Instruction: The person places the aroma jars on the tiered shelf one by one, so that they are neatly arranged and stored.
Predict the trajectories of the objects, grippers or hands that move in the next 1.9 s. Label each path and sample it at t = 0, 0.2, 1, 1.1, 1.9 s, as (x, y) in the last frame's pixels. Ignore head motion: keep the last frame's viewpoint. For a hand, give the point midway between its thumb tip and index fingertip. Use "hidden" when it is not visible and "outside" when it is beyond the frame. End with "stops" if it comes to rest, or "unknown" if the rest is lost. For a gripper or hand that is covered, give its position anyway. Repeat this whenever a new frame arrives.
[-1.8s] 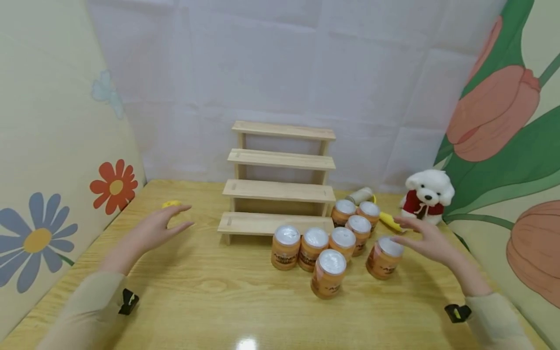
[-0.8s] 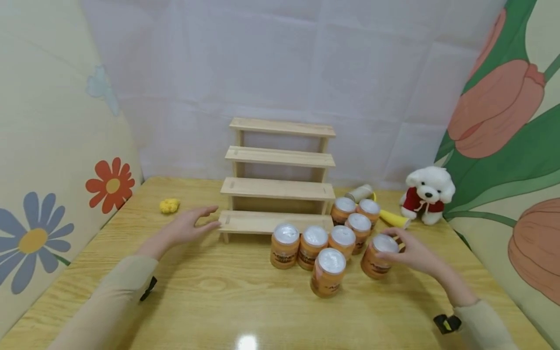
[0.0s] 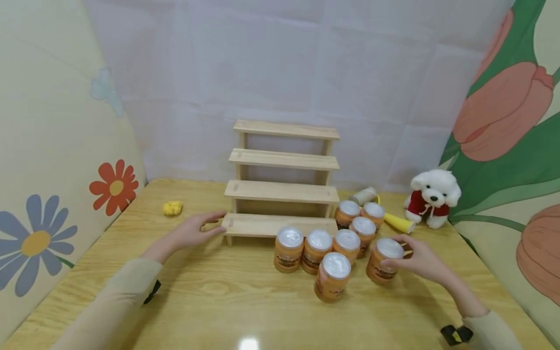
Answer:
orange aroma jar with silver lid: (384, 261) (389, 255) (380, 197) (375, 189) (325, 142)
right hand: (367, 247) (372, 240) (364, 185) (360, 177) (311, 131)

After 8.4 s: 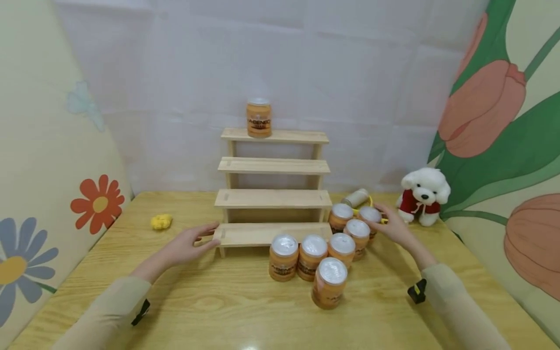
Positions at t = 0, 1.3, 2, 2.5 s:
orange aroma jar with silver lid: (368, 221) (378, 199) (346, 155) (319, 129)
right hand: (350, 211) (361, 188) (331, 142) (302, 116)

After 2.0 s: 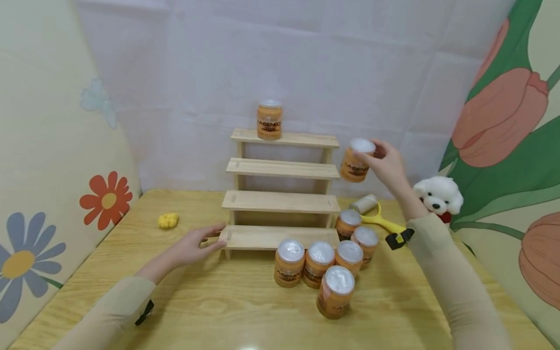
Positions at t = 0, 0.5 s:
orange aroma jar with silver lid: (357, 160) (330, 134)
right hand: (342, 146) (313, 120)

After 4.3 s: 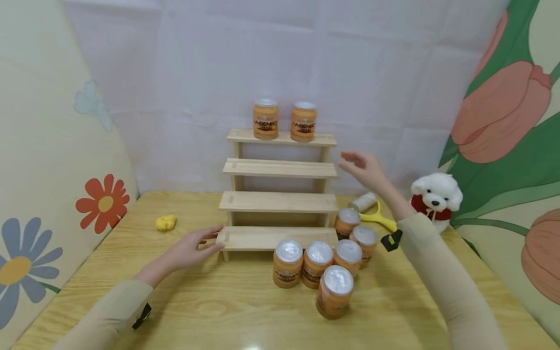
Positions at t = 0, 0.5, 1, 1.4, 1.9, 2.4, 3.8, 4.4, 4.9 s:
orange aroma jar with silver lid: (363, 243) (363, 243) (363, 243) (366, 245) (370, 246) (371, 248) (365, 206) (324, 179) (294, 161)
right hand: (321, 159) (334, 192) (343, 223) (345, 230) (350, 234) (350, 237) (348, 191) (307, 164) (276, 146)

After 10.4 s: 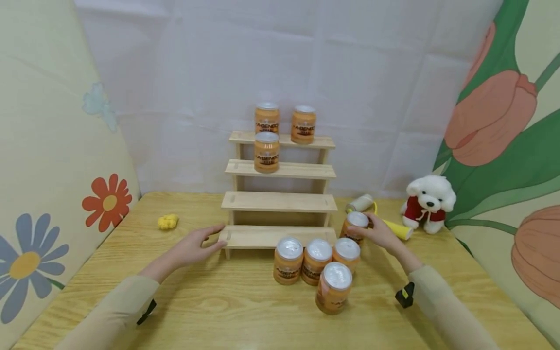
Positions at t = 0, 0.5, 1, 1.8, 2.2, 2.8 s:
orange aroma jar with silver lid: (354, 227) (358, 232) (365, 209) (331, 165) (315, 159) (308, 156)
right hand: (335, 221) (338, 223) (347, 197) (315, 152) (297, 146) (292, 144)

